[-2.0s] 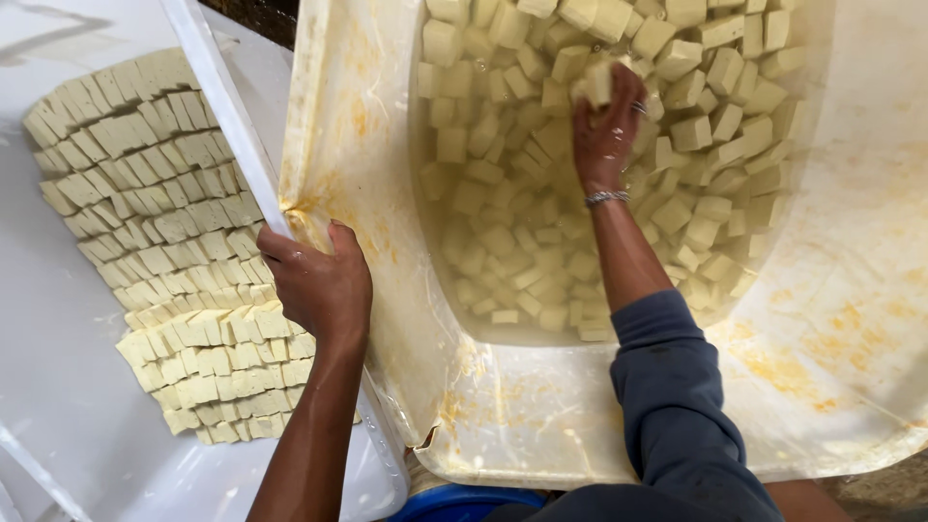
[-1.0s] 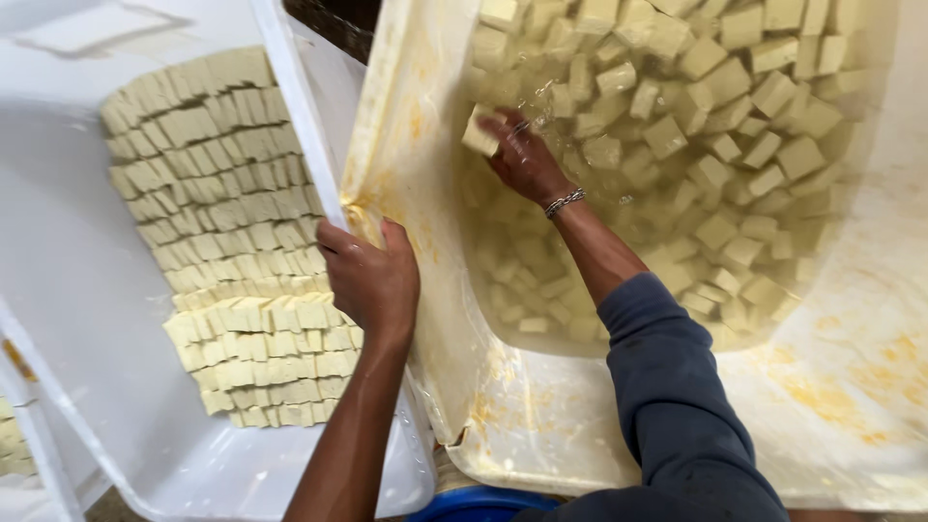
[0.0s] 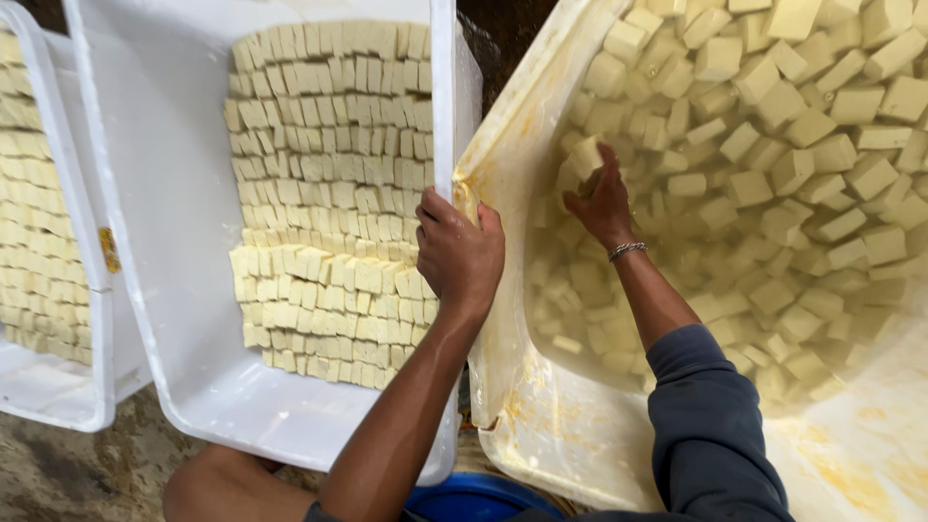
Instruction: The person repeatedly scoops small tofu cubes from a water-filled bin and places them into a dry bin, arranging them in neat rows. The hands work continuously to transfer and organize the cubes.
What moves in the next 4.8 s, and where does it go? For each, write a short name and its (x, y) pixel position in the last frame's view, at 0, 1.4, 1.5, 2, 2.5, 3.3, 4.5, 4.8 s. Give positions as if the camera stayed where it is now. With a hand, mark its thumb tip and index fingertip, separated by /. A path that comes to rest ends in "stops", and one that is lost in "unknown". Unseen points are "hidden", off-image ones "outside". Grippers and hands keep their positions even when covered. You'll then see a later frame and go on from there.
handful of tofu cubes: hidden hidden hidden hidden hidden (695, 303) (610, 256) (605, 223)
left hand: (482, 208)/(434, 195) (391, 281)/(408, 286) (392, 265)/(410, 274) (420, 263)/(434, 292) (505, 222)/(436, 197) (495, 213)/(436, 188) (495, 212)/(443, 194) (494, 209)/(443, 191)
right hand: (565, 196)/(597, 150) (464, 305)/(444, 286) (470, 305)/(458, 289) (465, 292)/(465, 279) (673, 315)/(667, 303) (687, 296)/(702, 279) (602, 279)/(614, 248) (602, 247)/(612, 213)

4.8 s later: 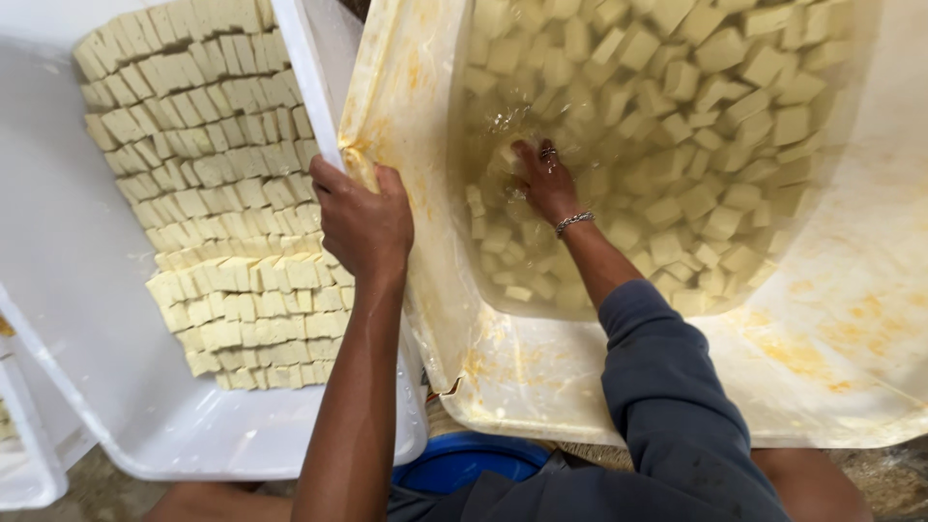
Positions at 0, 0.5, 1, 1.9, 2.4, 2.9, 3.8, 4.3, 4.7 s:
handful of tofu cubes: (512, 157) (519, 172) (527, 243) (522, 250) (278, 232) (289, 276) (293, 240) stops
left hand: (378, 165)/(322, 159) (375, 165)/(316, 159) (375, 171)/(317, 166) (373, 166)/(316, 161) (300, 218)/(311, 212) (208, 278)/(249, 280) (209, 206)/(212, 200) (351, 129)/(263, 105) (366, 116)/(278, 86)
right hand: (518, 181)/(518, 146) (522, 200)/(530, 167) (522, 263)/(533, 234) (516, 270)/(523, 223) (240, 321)/(233, 211) (303, 301)/(287, 278) (384, 312)/(365, 291) (648, 137)/(664, 112) (630, 126)/(662, 101)

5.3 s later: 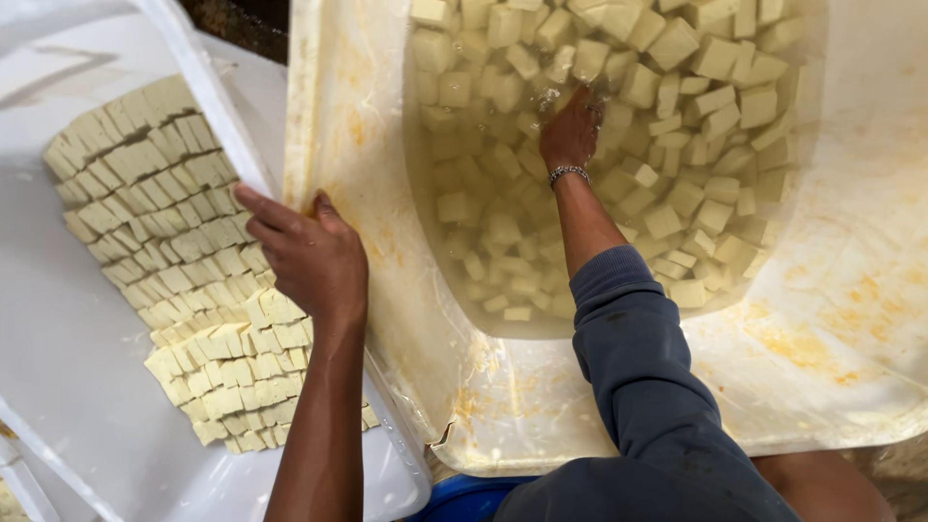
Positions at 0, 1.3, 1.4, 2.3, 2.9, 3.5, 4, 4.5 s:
handful of tofu cubes: hidden (557, 138) (546, 141) (521, 169) (165, 389) (225, 402) hidden hidden
left hand: (325, 200)/(233, 192) (320, 199)/(220, 190) (318, 200)/(217, 191) (320, 191)/(211, 183) (219, 357)/(231, 346) (142, 387)/(205, 379) (172, 365)/(219, 378) (185, 290)/(166, 269)
right hand: (552, 107)/(591, 84) (541, 152)/(571, 125) (528, 163)/(558, 129) (508, 180)/(530, 138) (172, 429)/(151, 354) (238, 408)/(222, 379) (221, 401)/(220, 378) (459, 278)/(444, 270)

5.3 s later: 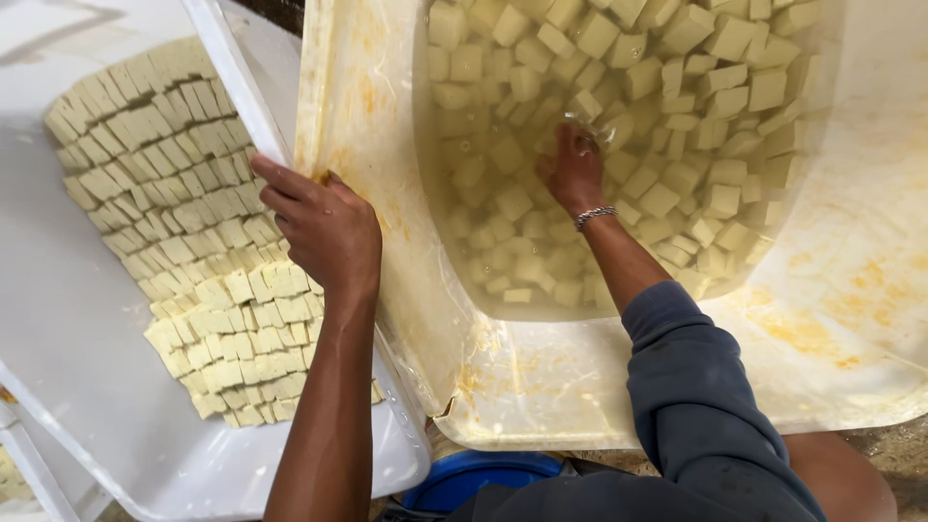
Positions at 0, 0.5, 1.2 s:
handful of tofu cubes: hidden (511, 153) (495, 214)
left hand: (333, 182)/(247, 163) (330, 188)/(242, 170) (325, 193)/(237, 179)
right hand: (540, 160)/(560, 126) (511, 165)/(520, 137) (487, 228)/(502, 194)

